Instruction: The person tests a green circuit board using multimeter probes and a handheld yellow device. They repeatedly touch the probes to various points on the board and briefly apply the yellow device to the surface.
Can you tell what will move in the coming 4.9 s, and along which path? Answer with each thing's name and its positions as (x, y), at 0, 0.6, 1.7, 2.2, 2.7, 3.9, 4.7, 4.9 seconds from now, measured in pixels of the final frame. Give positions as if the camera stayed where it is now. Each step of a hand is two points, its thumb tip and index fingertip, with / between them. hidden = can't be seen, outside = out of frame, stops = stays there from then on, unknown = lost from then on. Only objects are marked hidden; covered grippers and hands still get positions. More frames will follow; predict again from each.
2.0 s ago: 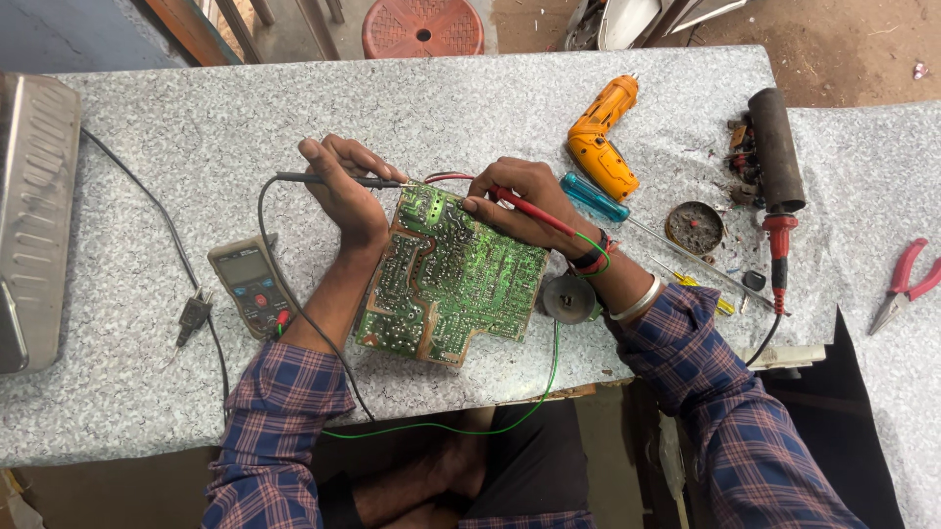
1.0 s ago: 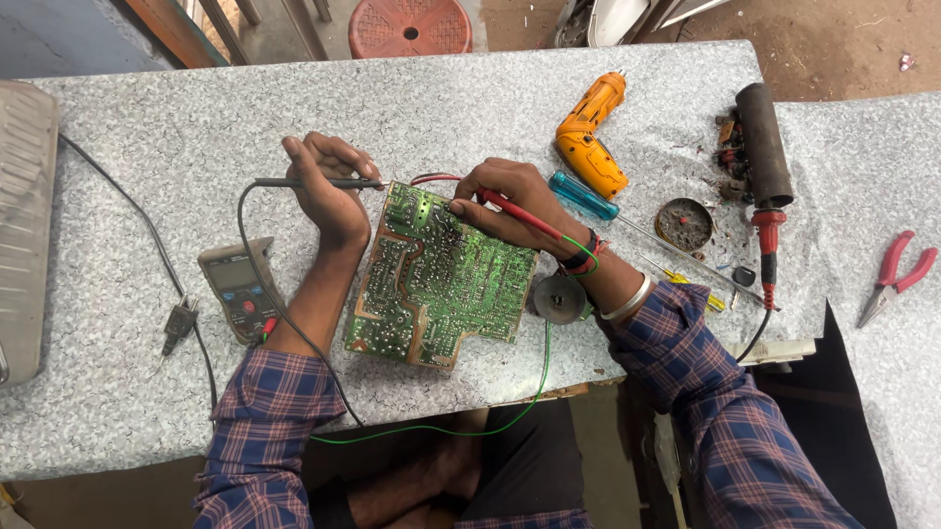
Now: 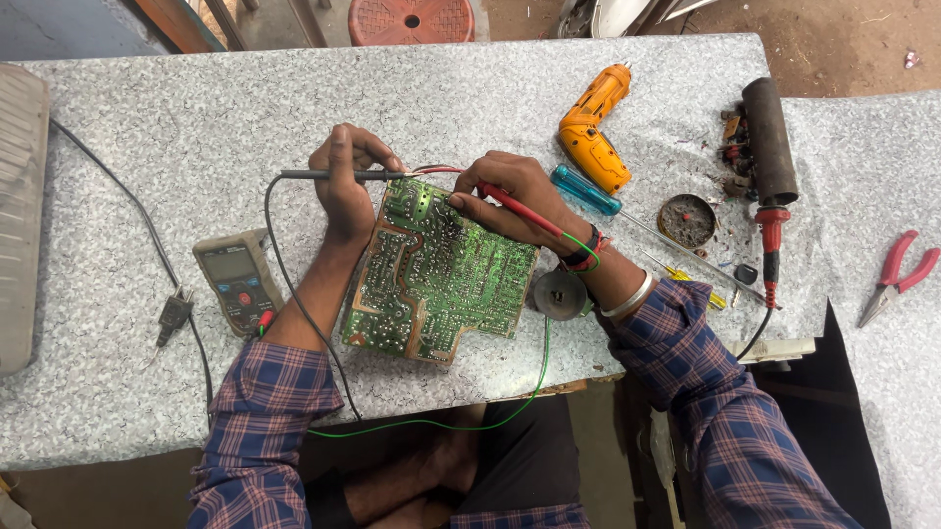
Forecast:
black multimeter probe: (344, 175) (336, 176) (354, 181) (353, 183) (353, 183) (350, 190) (417, 142) (423, 156)
red multimeter probe: (522, 210) (512, 209) (527, 216) (525, 218) (525, 218) (514, 217) (543, 178) (551, 187)
green circuit board: (441, 272) (430, 273) (447, 279) (446, 281) (445, 281) (437, 280) (479, 234) (487, 245)
left hand: (328, 107)/(385, 138) (332, 106)/(379, 139) (350, 107)/(396, 139) (350, 110)/(395, 141) (348, 112)/(394, 143) (367, 157)/(405, 157) (441, 111)/(459, 139) (449, 131)/(464, 150)
right hand: (452, 204)/(463, 197) (440, 204)/(453, 197) (451, 206)/(464, 201) (448, 209)/(461, 204) (446, 210)/(459, 203) (429, 209)/(441, 200) (483, 188)/(484, 153) (500, 197)/(499, 159)

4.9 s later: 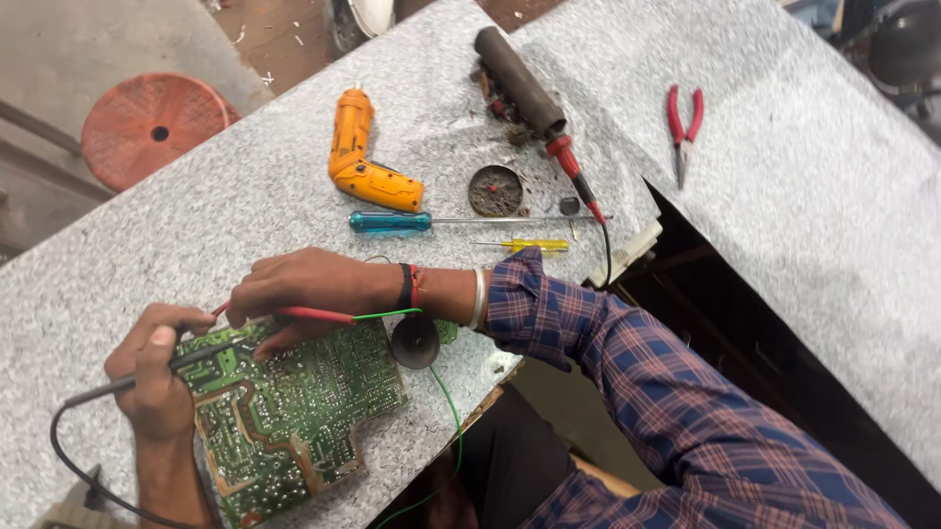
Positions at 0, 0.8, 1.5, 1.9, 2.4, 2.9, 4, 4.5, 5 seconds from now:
black multimeter probe: (151, 373) (166, 399) (186, 397) (174, 422) (160, 457) (137, 426) (133, 436) (128, 444) (119, 469)
red multimeter probe: (313, 313) (319, 334) (341, 331) (333, 346) (315, 364) (291, 329) (297, 340) (297, 346) (302, 368)
green circuit board: (288, 410) (304, 434) (322, 431) (318, 450) (306, 461) (274, 429) (273, 437) (269, 439) (272, 463)
left hand: (161, 331)/(207, 324) (183, 375)/(206, 355) (195, 376)/(222, 356) (175, 396)/(207, 372) (153, 426)/(191, 407) (114, 403)/(156, 389) (108, 402)/(147, 381) (117, 411)/(168, 374) (30, 459)/(94, 328)
right hand: (259, 367)/(232, 330) (263, 384)/(252, 346) (281, 378)/(277, 344) (264, 395)/(265, 360) (241, 412)/(239, 384) (230, 374)/(228, 347) (234, 368)/(234, 355) (231, 372)/(227, 361) (234, 387)/(229, 378)

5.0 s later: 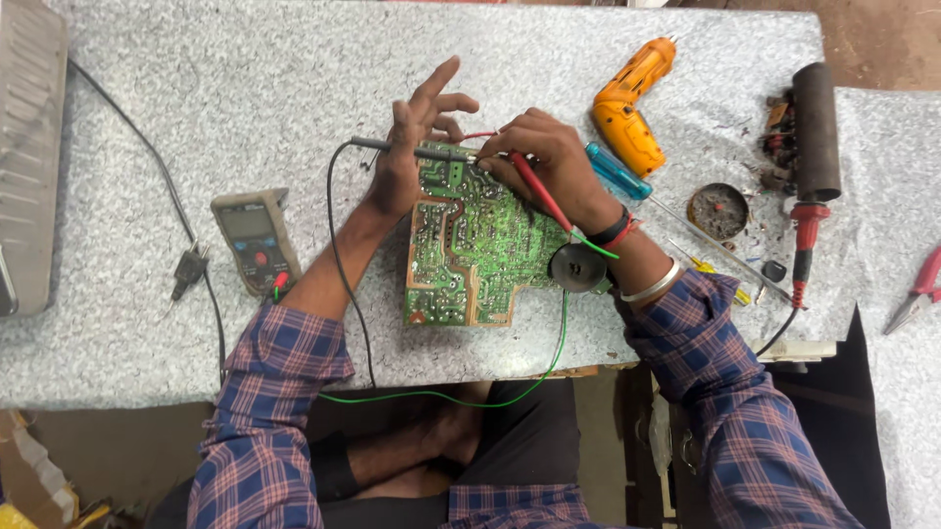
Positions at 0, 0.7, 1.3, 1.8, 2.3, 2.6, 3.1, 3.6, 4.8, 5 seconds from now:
black multimeter probe: (412, 151) (401, 166) (402, 174) (416, 178) (406, 178) (407, 178) (408, 173) (408, 162) (400, 169) (400, 168)
green circuit board: (479, 240) (477, 248) (479, 259) (480, 258) (480, 253) (481, 253) (482, 251) (484, 241) (476, 248) (477, 248)
left hand: (404, 89)/(469, 40) (415, 136)/(463, 120) (441, 151)/(479, 137) (430, 147)/(485, 134) (407, 149)/(454, 123) (399, 144)/(441, 136) (400, 136)/(441, 133) (404, 127)/(440, 124) (398, 136)/(432, 133) (398, 134)/(432, 131)
right hand: (484, 167)/(488, 157) (479, 177)/(483, 165) (478, 183)/(484, 174) (490, 190)/(493, 180) (482, 189)/(491, 177) (480, 187)/(490, 176) (480, 184)/(490, 174) (484, 173)/(494, 163) (476, 179)/(486, 168) (476, 178)/(486, 167)

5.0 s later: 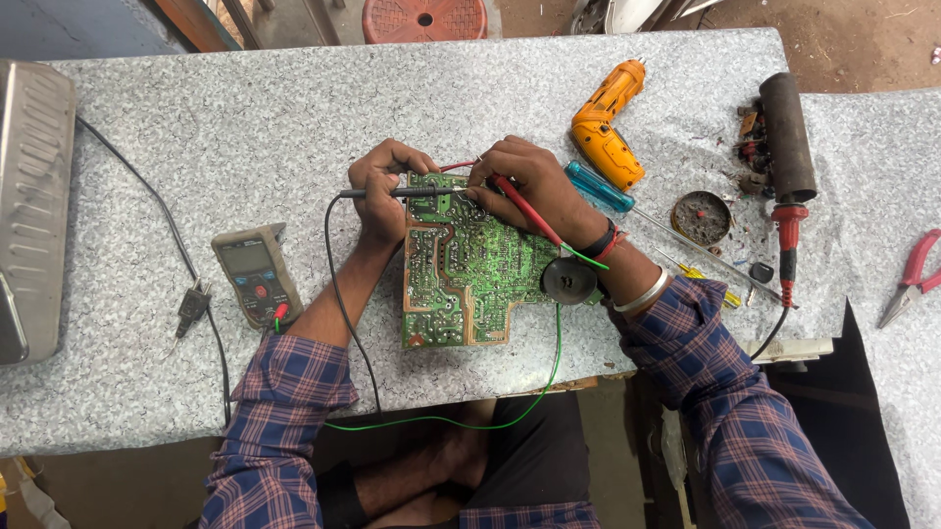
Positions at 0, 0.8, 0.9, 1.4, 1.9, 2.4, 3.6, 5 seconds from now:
left hand: (395, 162)/(426, 157) (394, 161)/(426, 163) (395, 158)/(426, 162) (413, 163)/(436, 155) (415, 170)/(439, 163) (410, 176)/(439, 163) (398, 180)/(425, 169) (396, 161)/(419, 156)

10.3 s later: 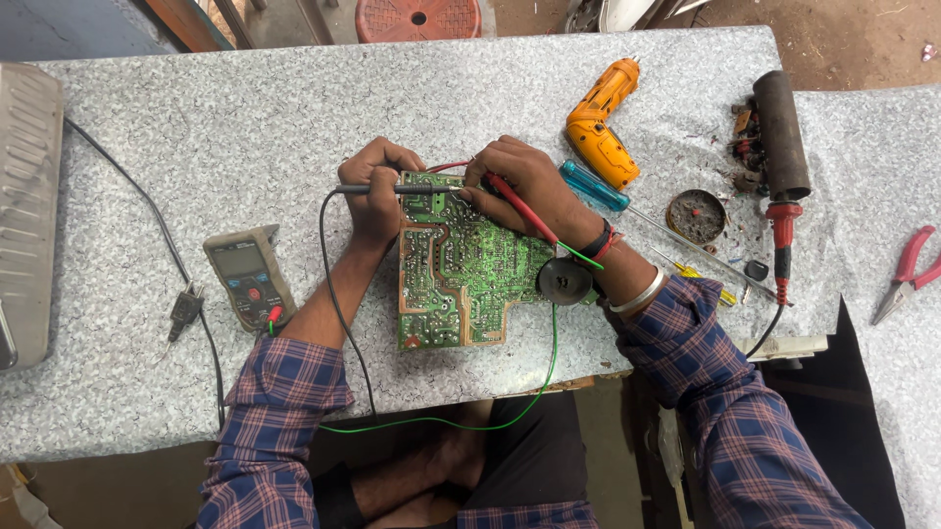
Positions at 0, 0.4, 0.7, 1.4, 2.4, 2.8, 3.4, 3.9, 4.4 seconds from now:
left hand: (394, 159)/(419, 157) (389, 155)/(416, 153) (390, 154)/(417, 153) (393, 156)/(420, 154) (392, 161)/(419, 160) (396, 160)/(421, 161) (394, 137)/(422, 164) (413, 131)/(425, 166) (406, 132)/(423, 162)

